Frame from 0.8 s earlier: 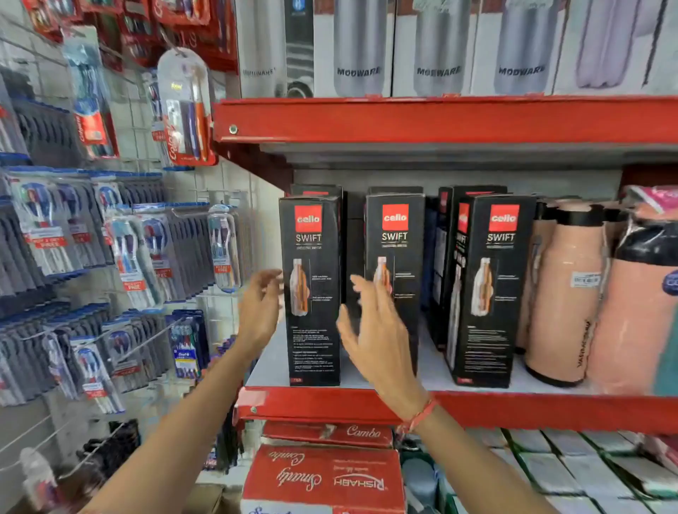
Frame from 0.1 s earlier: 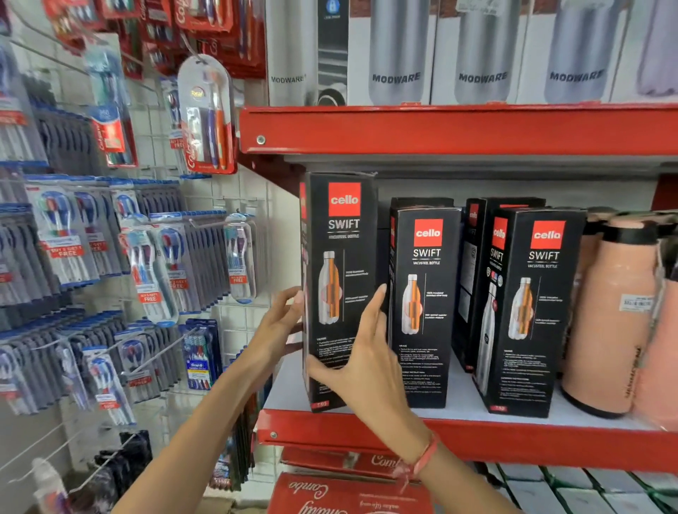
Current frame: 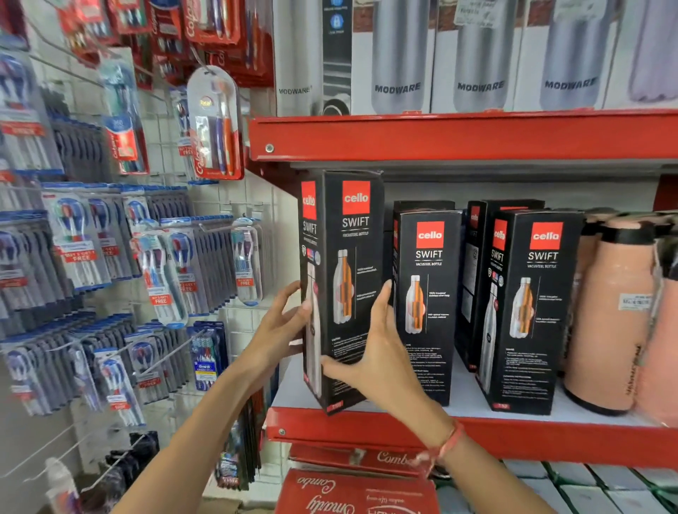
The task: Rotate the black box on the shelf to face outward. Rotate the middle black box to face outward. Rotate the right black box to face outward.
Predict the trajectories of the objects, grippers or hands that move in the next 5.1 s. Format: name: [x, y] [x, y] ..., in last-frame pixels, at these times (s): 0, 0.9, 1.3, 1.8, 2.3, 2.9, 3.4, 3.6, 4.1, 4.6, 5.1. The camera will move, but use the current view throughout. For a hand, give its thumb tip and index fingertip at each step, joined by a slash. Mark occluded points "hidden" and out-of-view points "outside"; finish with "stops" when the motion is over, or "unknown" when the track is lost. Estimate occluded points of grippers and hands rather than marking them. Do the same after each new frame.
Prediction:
black Cello Swift bottle box: [341, 291] [337, 310] stops
black Cello Swift bottle box: [427, 307] [427, 307] [427, 307] [425, 308] [440, 303] [429, 303] [430, 311] [437, 314] stops
left hand: [311, 303]/[311, 285] [320, 339]/[308, 290] [309, 328]/[304, 317] [380, 334]/[388, 332] [423, 341]/[387, 301] [423, 335]/[397, 285] [422, 344]/[396, 297] [415, 334]/[403, 307] [479, 338]/[477, 307] [515, 340]/[497, 281] [501, 343]/[506, 290]
right hand: [317, 355]/[390, 275] [337, 339]/[365, 292] [384, 340]/[384, 309] [390, 356]/[453, 318] [426, 367]/[473, 304] [432, 337]/[451, 282] [435, 347]/[446, 300] [496, 325]/[525, 294] [502, 342]/[584, 300] [542, 349]/[562, 278] [538, 351]/[565, 281]

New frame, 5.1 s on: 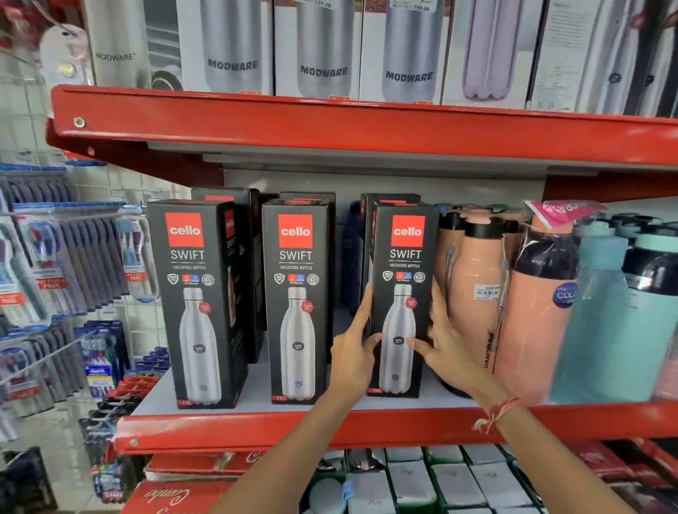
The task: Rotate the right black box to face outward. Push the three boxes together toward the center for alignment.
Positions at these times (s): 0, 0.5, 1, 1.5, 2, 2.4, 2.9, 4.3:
black Cello Swift bottle box: [196, 305] [196, 305] [196, 305] [207, 317] [181, 313] stops
black Cello Swift bottle box: [400, 302] [389, 313] [389, 313] [389, 313] [389, 313] [389, 313] [389, 313] [405, 309]
left hand: [374, 335]/[371, 283] [277, 194]/[253, 123] [183, 254]/[148, 179] [151, 314]/[155, 280] [118, 332]/[129, 295] [211, 339]/[227, 304] [248, 336]/[260, 305] [380, 355]/[373, 326]
right hand: [406, 342]/[428, 273] [358, 174]/[411, 104] [277, 265]/[293, 210] [200, 342]/[244, 292] [162, 364]/[217, 298] [277, 313]/[316, 277] [289, 353]/[330, 306] [406, 349]/[435, 317]

